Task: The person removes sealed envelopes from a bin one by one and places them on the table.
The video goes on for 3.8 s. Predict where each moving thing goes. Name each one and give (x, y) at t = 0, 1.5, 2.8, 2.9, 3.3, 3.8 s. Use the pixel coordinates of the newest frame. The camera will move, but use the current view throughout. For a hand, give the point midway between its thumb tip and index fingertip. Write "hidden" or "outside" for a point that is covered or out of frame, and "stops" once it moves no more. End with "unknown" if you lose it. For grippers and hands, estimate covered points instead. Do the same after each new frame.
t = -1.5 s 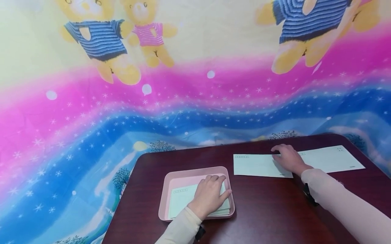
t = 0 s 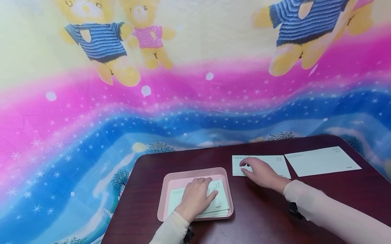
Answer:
left hand: (216, 186) (204, 189) (199, 190) (199, 190) unknown
right hand: (243, 169) (223, 190) (217, 191) (217, 192) (217, 187) (217, 184)

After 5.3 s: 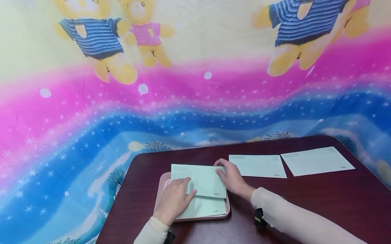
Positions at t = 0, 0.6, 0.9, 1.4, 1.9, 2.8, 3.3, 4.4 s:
pale green envelope: (199, 181) (202, 176) (206, 174) (212, 175) (220, 175) (241, 176) (252, 177) (273, 184)
left hand: (194, 185) (195, 184) (196, 184) (198, 184) (201, 186) (212, 189) (216, 191) (220, 193)
right hand: (217, 169) (222, 165) (227, 163) (235, 163) (243, 163) (265, 164) (277, 166) (298, 172)

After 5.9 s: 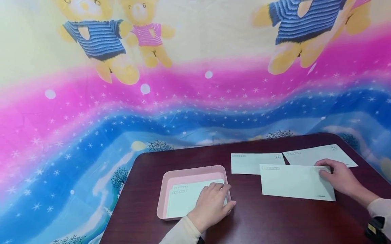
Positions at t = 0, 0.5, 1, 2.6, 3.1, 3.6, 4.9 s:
pale green envelope: (297, 182) (306, 181) (317, 181) hidden (329, 173) (326, 171) (329, 170)
left hand: (235, 195) (239, 195) (244, 197) (249, 201) (251, 200) (251, 201) (252, 193)
right hand: (320, 169) (327, 167) (338, 167) unknown

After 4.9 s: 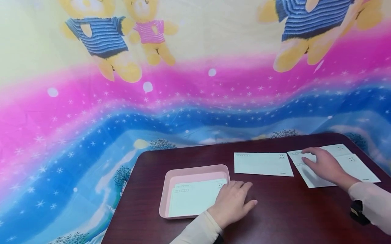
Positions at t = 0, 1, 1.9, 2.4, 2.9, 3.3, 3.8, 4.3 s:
left hand: (256, 193) (244, 190) (232, 191) (226, 191) (219, 193) (215, 194) (208, 194) (203, 194)
right hand: (304, 156) (286, 167) (273, 177) (264, 181) (257, 183) (251, 185) (242, 188) (229, 192)

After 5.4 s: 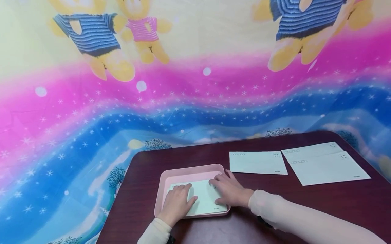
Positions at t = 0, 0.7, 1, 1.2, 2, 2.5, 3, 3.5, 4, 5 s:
pale green envelope: (197, 200) (197, 200) (197, 199) (197, 199) (197, 192) (198, 187) (200, 182) (203, 178) (208, 176) (221, 173)
right hand: (214, 194) (212, 191) (211, 186) (211, 184) (212, 177) (213, 173) (215, 170) (219, 166) (226, 164) (242, 162)

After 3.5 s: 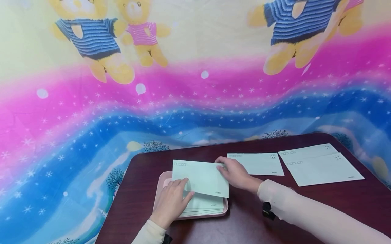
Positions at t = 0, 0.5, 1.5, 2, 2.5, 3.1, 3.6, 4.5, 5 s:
pale green envelope: (200, 178) (206, 176) (219, 173) (225, 174) (236, 174) (247, 175) (254, 174) (262, 179) (260, 180)
left hand: (192, 186) (195, 185) (198, 188) (201, 188) (203, 188) (208, 189) (210, 190) (218, 191) (222, 191)
right hand: (217, 166) (223, 165) (239, 163) (246, 164) (256, 164) (267, 167) (275, 166) (281, 170) (278, 170)

